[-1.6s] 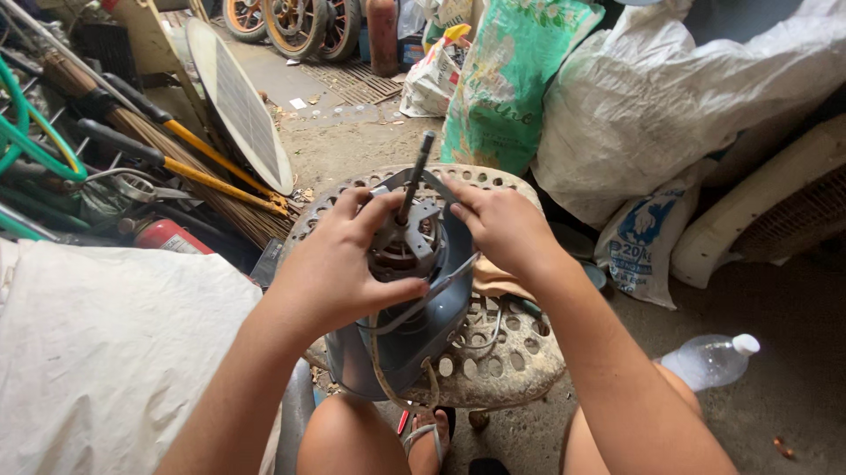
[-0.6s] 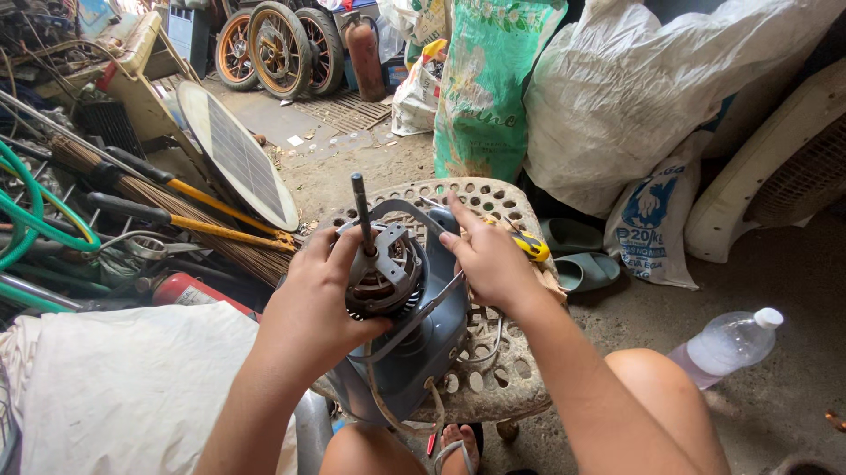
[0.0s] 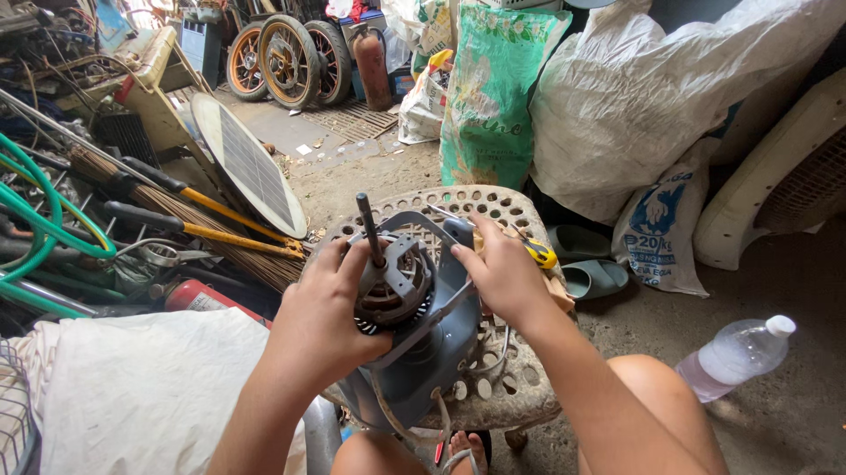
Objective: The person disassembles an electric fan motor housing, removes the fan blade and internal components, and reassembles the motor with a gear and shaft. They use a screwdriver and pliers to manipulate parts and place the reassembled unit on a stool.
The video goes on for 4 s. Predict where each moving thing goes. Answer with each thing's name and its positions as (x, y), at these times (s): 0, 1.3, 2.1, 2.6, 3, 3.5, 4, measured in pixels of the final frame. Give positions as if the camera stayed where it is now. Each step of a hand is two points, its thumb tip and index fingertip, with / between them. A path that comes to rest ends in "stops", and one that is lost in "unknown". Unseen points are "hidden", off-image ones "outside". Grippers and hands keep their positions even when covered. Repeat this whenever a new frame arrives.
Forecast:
left hand: (384, 343)/(368, 237) (385, 345)/(385, 239) (396, 294)/(373, 249) (393, 302)/(368, 257) (403, 311)/(376, 250) (421, 350)/(374, 248) (414, 374)/(375, 247)
right hand: (457, 248)/(467, 221) (473, 253)/(469, 240) (459, 248)/(453, 239) (469, 260)/(466, 235) (469, 260)/(459, 240) (470, 251)/(466, 239) (474, 254)/(470, 233)

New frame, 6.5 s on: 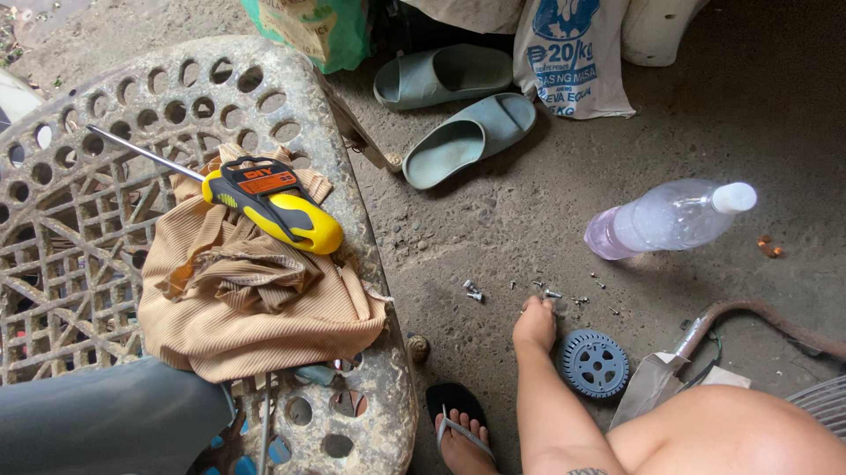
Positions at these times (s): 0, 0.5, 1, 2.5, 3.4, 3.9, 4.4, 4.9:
small metal screw: (542, 298) (617, 247) hidden hidden hidden hidden hidden hidden
right hand: (530, 305)/(527, 306) (618, 230)/(626, 232) unknown

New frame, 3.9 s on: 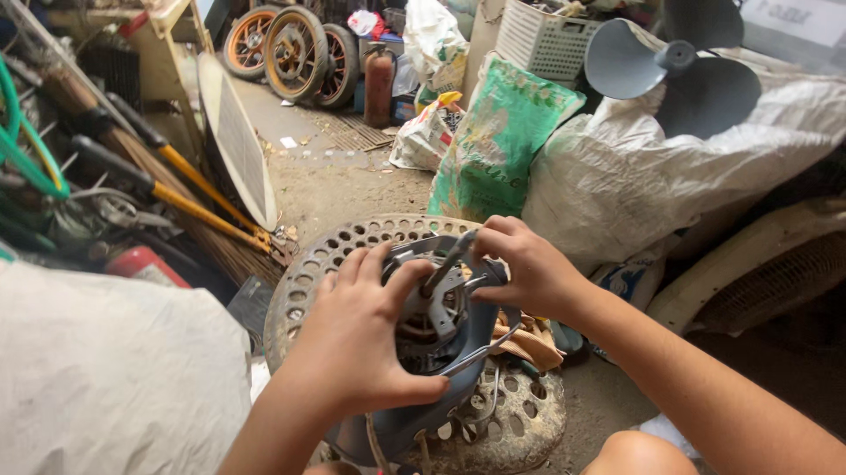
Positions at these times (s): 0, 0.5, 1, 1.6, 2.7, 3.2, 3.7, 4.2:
gray fan motor assembly with base: (426, 330) (466, 327) (472, 323) (389, 327) (343, 361) (424, 302) (458, 306) (405, 357)
left hand: (442, 388)/(426, 261) (440, 373)/(419, 251) (421, 376)/(427, 266) (346, 336)/(361, 308) (278, 353)/(280, 312) (383, 332)/(398, 272) (468, 351)/(443, 252) (482, 355)/(452, 245)
right hand: (477, 299)/(476, 263) (524, 272)/(522, 259) (491, 272)/(483, 257) (389, 316)/(374, 304) (429, 265)/(414, 263) (473, 310)/(437, 283) (487, 296)/(474, 265) (549, 248)/(538, 214)

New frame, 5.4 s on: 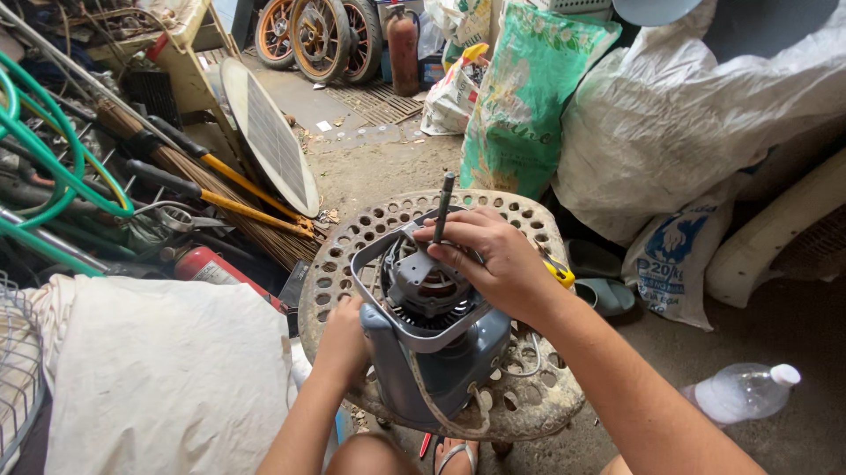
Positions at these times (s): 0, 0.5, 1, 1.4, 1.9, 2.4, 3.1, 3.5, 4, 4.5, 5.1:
gray fan motor assembly with base: (430, 310) (450, 296) (483, 304) (483, 304) (493, 288) (495, 261) (487, 261) (478, 261) (437, 281) (406, 334) (423, 333)
small metal screw: hidden (341, 294) (348, 254) (418, 250) hidden hidden hidden hidden hidden hidden hidden
left hand: (381, 325)/(376, 314) (336, 304)/(337, 294) (338, 275)/(336, 254) (411, 283)/(413, 260) (445, 370)/(387, 270) (436, 367)/(376, 286) (440, 365)/(371, 287) (446, 364)/(362, 279) (416, 364)/(357, 277) (359, 348)/(363, 292) (359, 341)/(365, 297)
right hand: (433, 254)/(419, 236) (461, 242)/(458, 211) (504, 207)/(509, 185) (432, 268)/(417, 246) (429, 280)/(430, 282) (417, 311)/(416, 306) (400, 302)/(393, 296) (407, 303)/(370, 281) (383, 313)/(346, 295) (394, 329)/(345, 305) (377, 309)/(354, 283)

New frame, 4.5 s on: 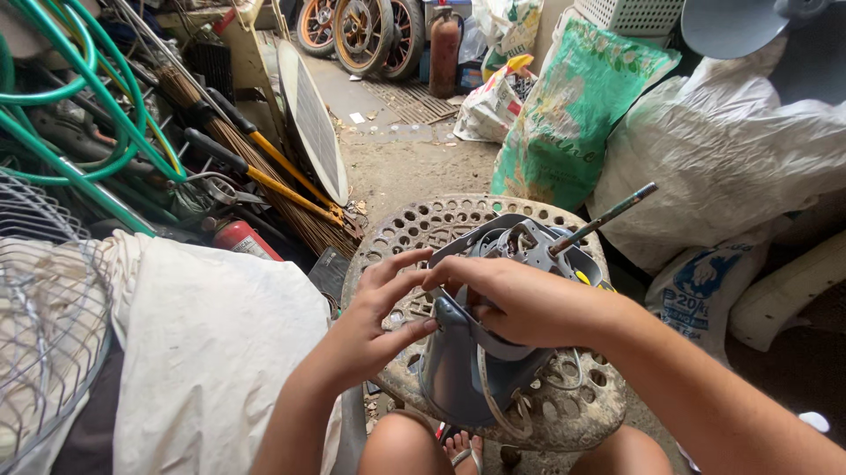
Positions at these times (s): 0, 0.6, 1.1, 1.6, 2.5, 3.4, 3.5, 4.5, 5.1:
gray fan motor assembly with base: (500, 317) (505, 319) (527, 317) (526, 316) (542, 300) (529, 309) (529, 309) (480, 320) (481, 290)
left hand: (436, 328)/(440, 276) (432, 322)/(441, 281) (451, 339)/(450, 285) (457, 338)/(445, 275) (453, 334)/(447, 275) (499, 375)/(492, 344) (424, 384)/(417, 356) outside outside
right hand: (472, 314)/(430, 286) (449, 294)/(429, 267) (481, 311)/(446, 275) (465, 297)/(429, 261) (576, 279)/(583, 249) (712, 344)/(718, 329) (696, 327)/(717, 298) (475, 356)/(447, 306) (596, 355)/(586, 304)

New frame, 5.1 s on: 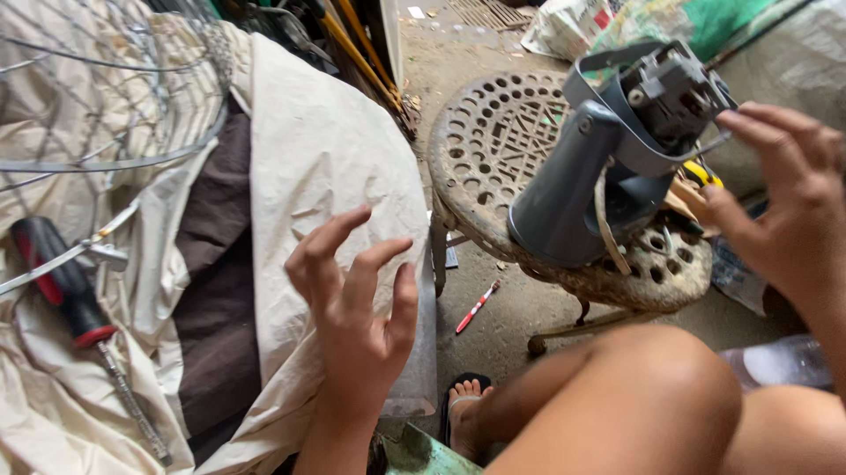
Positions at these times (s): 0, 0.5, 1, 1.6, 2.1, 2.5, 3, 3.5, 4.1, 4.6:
round blue-gray gear-like cover: hidden (670, 410) (670, 410) (654, 397) (694, 310) (698, 134) (674, 142) stops
pliers with dark green handle: hidden hidden hidden hidden hidden hidden hidden hidden (664, 132) (736, 73)
left hand: (409, 265)/(405, 245) (742, 289)/(751, 270) (743, 258)/(775, 224) (666, 239)/(680, 212) (676, 276)/(695, 251) (675, 267)/(693, 257) (712, 275)/(724, 264) (770, 256)/(774, 248) (759, 248)/(774, 233) (778, 248)/(795, 229)
right hand: (713, 195)/(730, 132) outside (780, 380)/(823, 375) (627, 421)/(638, 407) (665, 324)/(685, 325) (651, 178)/(686, 137) (635, 198)/(652, 189) (633, 176)/(643, 164) (705, 113)/(695, 106) (817, 129)/(810, 118)

